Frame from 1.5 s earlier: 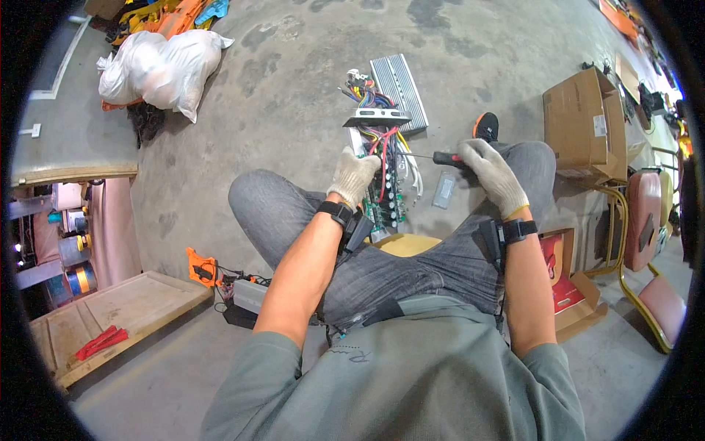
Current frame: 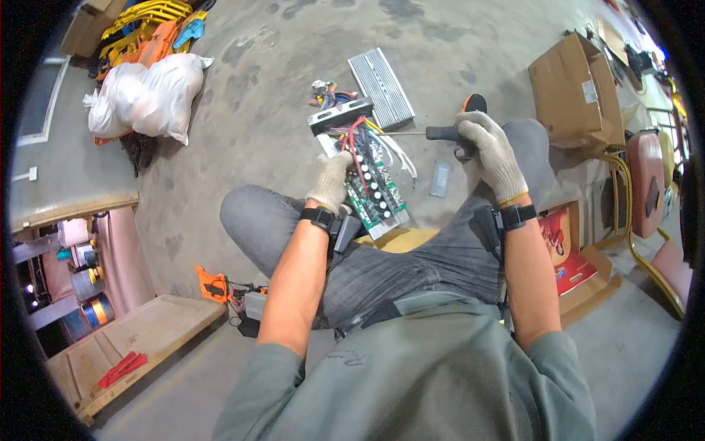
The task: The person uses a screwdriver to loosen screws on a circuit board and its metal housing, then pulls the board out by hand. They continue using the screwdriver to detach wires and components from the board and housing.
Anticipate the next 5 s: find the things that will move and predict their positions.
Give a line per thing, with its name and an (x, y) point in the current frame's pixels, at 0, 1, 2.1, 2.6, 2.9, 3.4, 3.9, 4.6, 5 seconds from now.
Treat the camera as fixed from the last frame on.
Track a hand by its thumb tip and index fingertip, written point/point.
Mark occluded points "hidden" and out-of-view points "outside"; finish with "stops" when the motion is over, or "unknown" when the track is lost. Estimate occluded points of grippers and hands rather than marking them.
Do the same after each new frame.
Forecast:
green circuit board with wire harness and end plate: (363, 172) (369, 169) (378, 159) (354, 167) (354, 167) (355, 165) (357, 160) stops
screwdriver with black and red handle: (433, 133) (385, 124) (387, 120) (430, 124) (439, 119) (426, 117) (419, 142) (423, 162) (418, 170)
left hand: (351, 154)/(359, 151) (353, 151)/(364, 147) (359, 150)/(356, 142) (338, 151)/(346, 147) (339, 150)/(345, 145) (339, 150)/(348, 152) (338, 148)/(346, 144) (339, 146)/(352, 141) (339, 144)/(350, 139)
right hand: (465, 125)/(456, 123) (388, 144)/(389, 128) (381, 137)/(386, 121) (417, 140)/(424, 142) (425, 132)/(431, 139) (422, 134)/(423, 126) (437, 152)/(444, 127) (442, 164)/(449, 138) (436, 175)/(439, 147)

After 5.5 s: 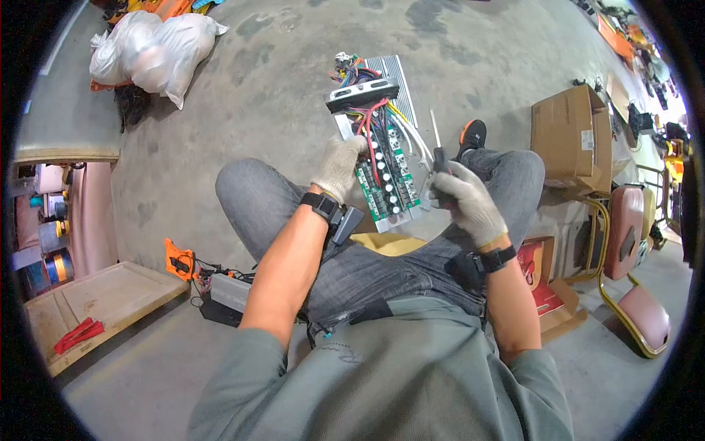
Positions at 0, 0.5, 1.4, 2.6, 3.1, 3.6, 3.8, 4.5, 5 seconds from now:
green circuit board with wire harness and end plate: (381, 158) (380, 156) (380, 143) (377, 136) (383, 139) (374, 145) (378, 143) (377, 144) (382, 140)
screwdriver with black and red handle: (439, 154) (418, 161) (423, 157) (415, 178) (413, 180) (453, 168) (459, 168) (454, 186) (446, 187)
left hand: (364, 142)/(377, 139) (365, 139)/(377, 135) (372, 140)/(395, 135) (373, 149)/(388, 146) (381, 154)/(395, 151) (374, 153)/(383, 149) (376, 154)/(389, 146) (373, 148)/(386, 142) (380, 149)/(389, 145)
right hand: (439, 175)/(431, 173) (405, 186)/(401, 169) (411, 185)/(405, 164) (398, 198)/(395, 185) (398, 202)/(396, 194) (466, 185)/(471, 166) (480, 182)/(476, 170) (474, 192)/(470, 184) (470, 174)/(463, 194)

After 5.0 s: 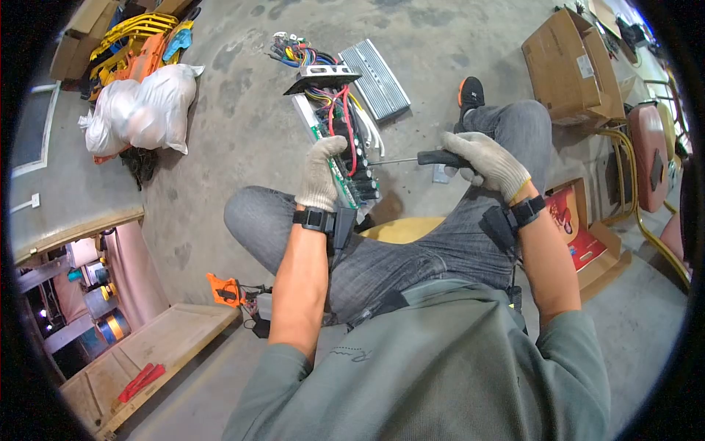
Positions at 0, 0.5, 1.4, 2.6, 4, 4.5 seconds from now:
green circuit board with wire harness and end plate: (340, 132) (339, 132) (335, 134) (317, 137) stops
screwdriver with black and red handle: (424, 158) (418, 155) (407, 152) (397, 141) (399, 139) (401, 136)
left hand: (341, 142)/(351, 135) (342, 140)/(354, 136) (338, 146)/(351, 144) (317, 143)/(326, 140) stops
right hand: (445, 136)/(447, 160) (435, 136)/(441, 152) (428, 155)/(435, 137) (421, 108)/(415, 116) (423, 111)/(416, 118) (427, 120)/(421, 121)

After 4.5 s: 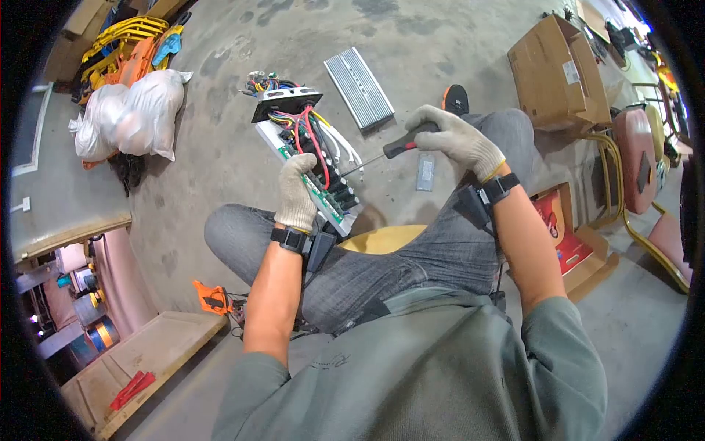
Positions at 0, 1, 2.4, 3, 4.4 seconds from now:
screwdriver with black and red handle: (390, 151) (392, 154) (391, 150) (392, 153) (411, 188)
right hand: (416, 136)/(410, 136) (417, 140)/(417, 143) (418, 128)/(407, 127) (416, 129)/(412, 135) (427, 127)/(424, 127)

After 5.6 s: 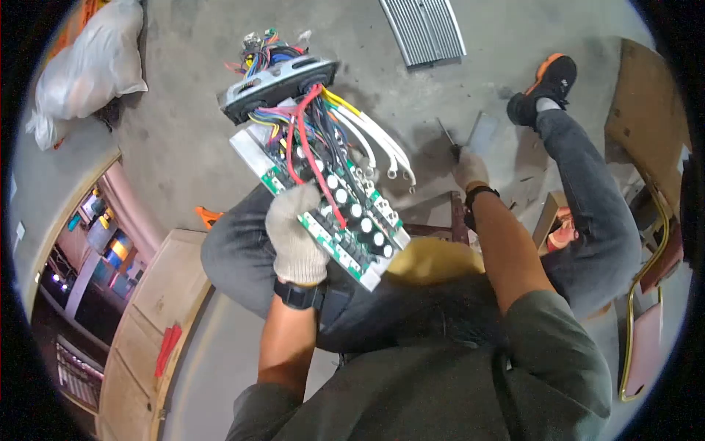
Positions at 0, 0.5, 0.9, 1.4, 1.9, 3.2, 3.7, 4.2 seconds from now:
green circuit board with wire harness and end plate: (323, 182) (322, 166) (316, 212) (319, 209) (373, 210) (368, 186) (369, 184) (365, 193)
screwdriver with black and red handle: (455, 149) (452, 154) (467, 118) (515, 173) (500, 156) (472, 143) (468, 149) (498, 233)
left hand: (298, 188)/(320, 166) (293, 185)/(323, 153) (308, 216)/(331, 184) (299, 214)/(312, 182) (352, 210)/(365, 185) (365, 180)/(378, 169) (365, 181)/(381, 165) (359, 197)/(376, 174)
right hand: (458, 163)/(460, 156) (446, 160)/(459, 160) (461, 130)/(470, 136) (515, 194)/(519, 171) (503, 162)/(508, 144) (500, 154)/(491, 139) (499, 162)/(490, 144) (529, 258)/(522, 228)

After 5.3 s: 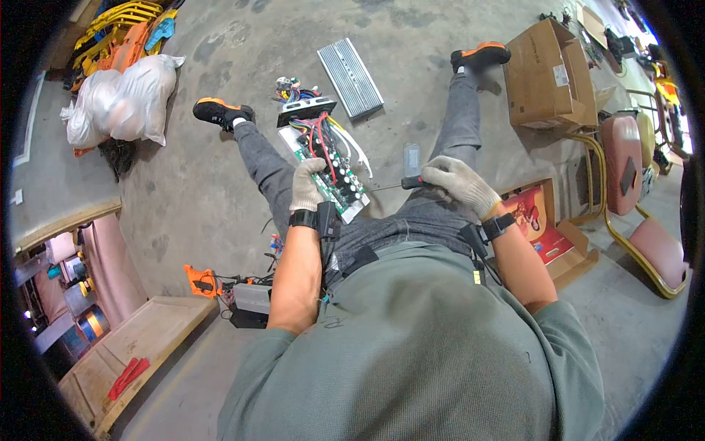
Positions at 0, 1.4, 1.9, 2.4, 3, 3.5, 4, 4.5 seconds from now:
screwdriver with black and red handle: (408, 183) (400, 182) (408, 168) (395, 169) (397, 173) stops
right hand: (424, 173)/(425, 179) (414, 181)/(414, 172) (425, 147)/(427, 154) (409, 150)/(410, 149) (411, 159)/(407, 157) (415, 170)/(415, 164) (415, 170)/(417, 158) (410, 159)/(413, 155)

